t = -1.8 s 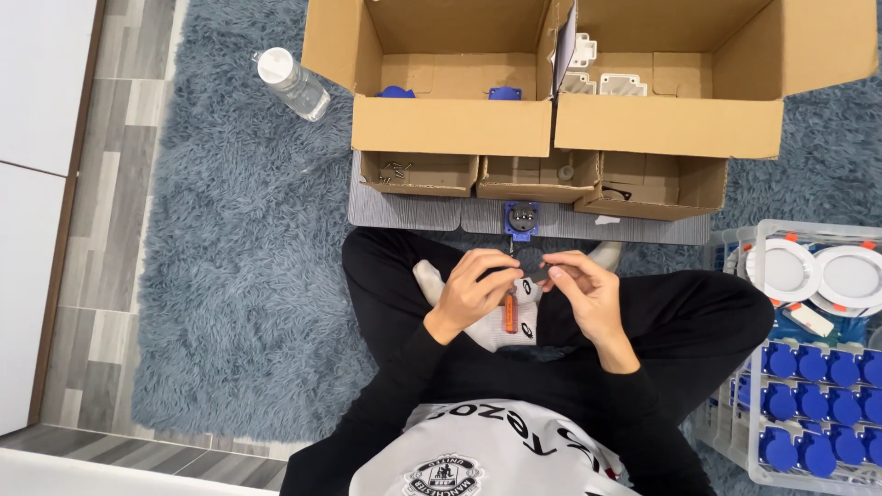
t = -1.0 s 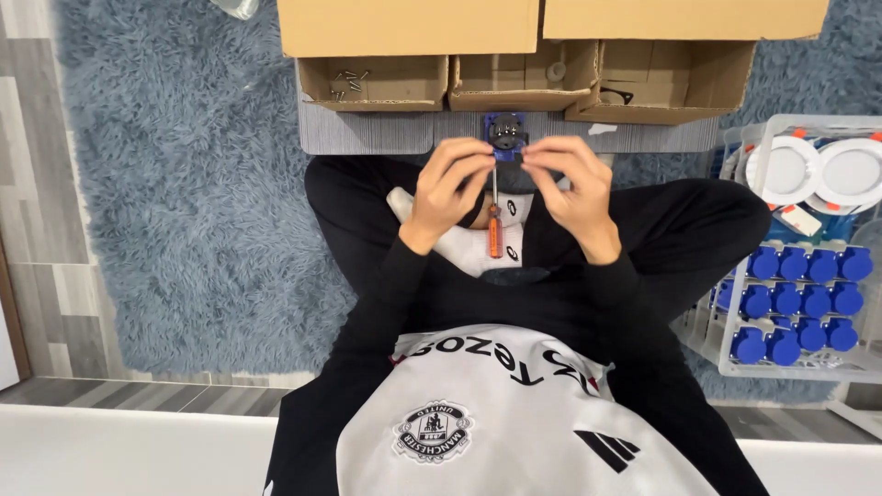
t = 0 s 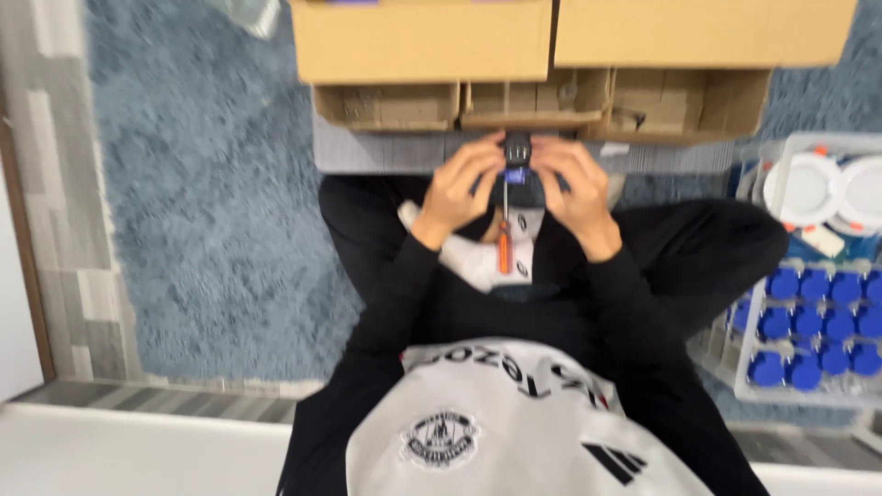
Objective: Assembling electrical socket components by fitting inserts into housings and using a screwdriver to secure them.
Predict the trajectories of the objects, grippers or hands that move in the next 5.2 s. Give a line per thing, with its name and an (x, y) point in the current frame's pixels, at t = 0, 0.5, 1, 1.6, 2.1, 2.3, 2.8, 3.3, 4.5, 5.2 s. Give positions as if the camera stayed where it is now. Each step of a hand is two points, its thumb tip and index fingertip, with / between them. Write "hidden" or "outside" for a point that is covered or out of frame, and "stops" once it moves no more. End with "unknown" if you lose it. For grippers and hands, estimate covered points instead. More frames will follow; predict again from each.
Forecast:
blue socket insert with black back: (517, 153) (517, 153) (518, 168) (512, 169) (514, 179) (512, 192) (511, 197) (438, 231) (465, 227) (515, 216)
black square gasket: (517, 152) (514, 161) (516, 160) (512, 162) (515, 173) (513, 189) (511, 197) (439, 227) (458, 221) (495, 210)
white socket housing: outside outside outside outside hidden hidden hidden hidden outside (606, 243)
left hand: (502, 160)/(505, 157) (496, 171)/(501, 170) (519, 188)/(498, 159) (519, 187)/(499, 146) (516, 198)/(499, 153) (520, 213)/(492, 169) (516, 226)/(480, 175) (450, 260)/(417, 211) (466, 250)/(450, 196) (474, 215)/(495, 182)
right hand: (531, 156)/(530, 156) (530, 170)/(527, 170) (531, 171)/(528, 171) (528, 173)/(524, 173) (541, 177)/(539, 176) (557, 176)/(551, 166) (544, 175)/(539, 162) unknown

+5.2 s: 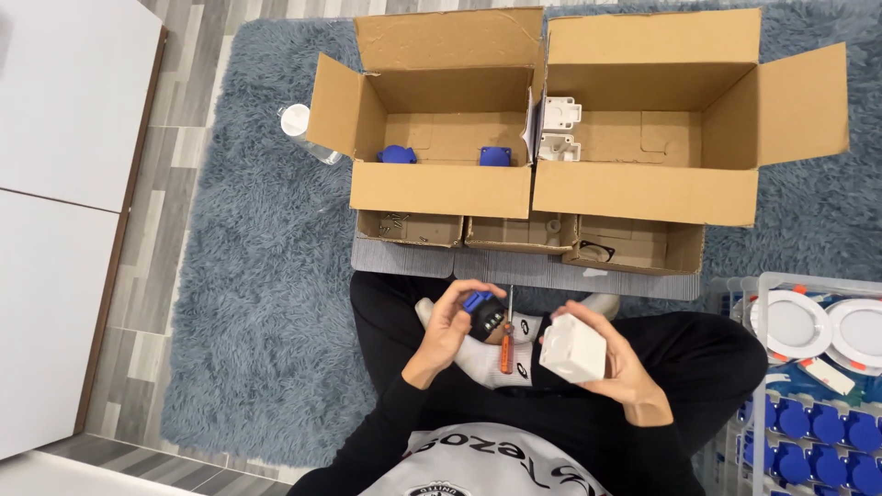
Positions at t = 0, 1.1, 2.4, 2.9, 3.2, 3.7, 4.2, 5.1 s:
blue socket insert with black back: (484, 314) (516, 335) (505, 319) (486, 328) (469, 327) (469, 324) (471, 333) (478, 329)
white socket housing: (573, 347) (533, 320) (512, 307) (495, 314) (477, 310) (480, 308) (484, 317) (491, 316)
small round translucent cap: (553, 225) (553, 225) (553, 225) (553, 225) hidden hidden hidden (517, 329)
left hand: (462, 311)/(486, 286) (529, 358)/(522, 316) (518, 335)/(511, 303) (495, 347)/(497, 291) (485, 343)/(480, 280) (491, 341)/(480, 293) (490, 342)/(483, 304) (500, 338)/(495, 302)
right hand: (572, 389)/(570, 303) (522, 349)/(523, 299) (502, 328)/(509, 289) (490, 335)/(491, 300) (493, 340)/(483, 289) (505, 233)/(548, 237) (512, 222)/(554, 251) (519, 340)/(515, 327)

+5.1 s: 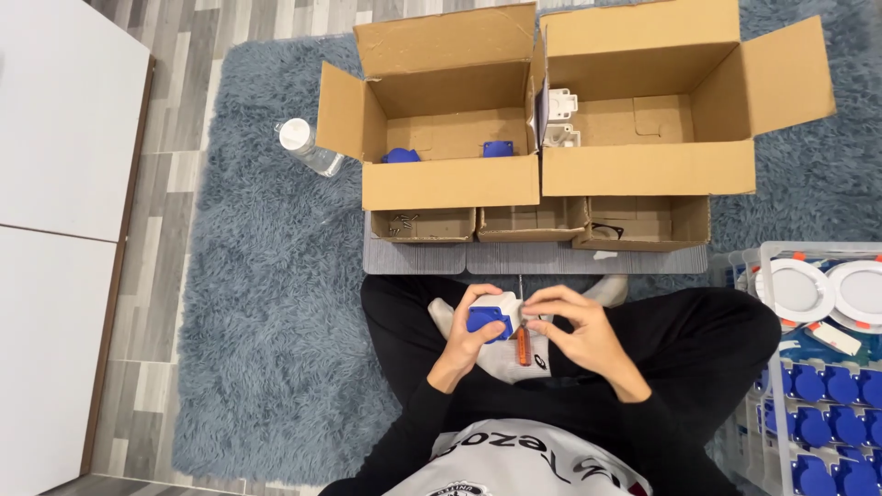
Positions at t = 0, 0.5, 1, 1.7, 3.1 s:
blue socket insert with black back: (488, 321) (496, 323) (521, 338) (516, 363) (534, 248)
white socket housing: (499, 307) (506, 310) (519, 317) (521, 343) (523, 260)
orange-handled screwdriver: (522, 332) (522, 332) (522, 332) (522, 332) (619, 186)
left hand: (510, 326)/(501, 294) (523, 330)/(513, 297) (545, 346)/(521, 305) (532, 375)/(534, 340) (541, 272)/(517, 235)
right hand: (530, 325)/(525, 313) (535, 325)/(529, 317) (537, 315)/(530, 313) (528, 311)/(526, 345) (721, 158)/(716, 116)

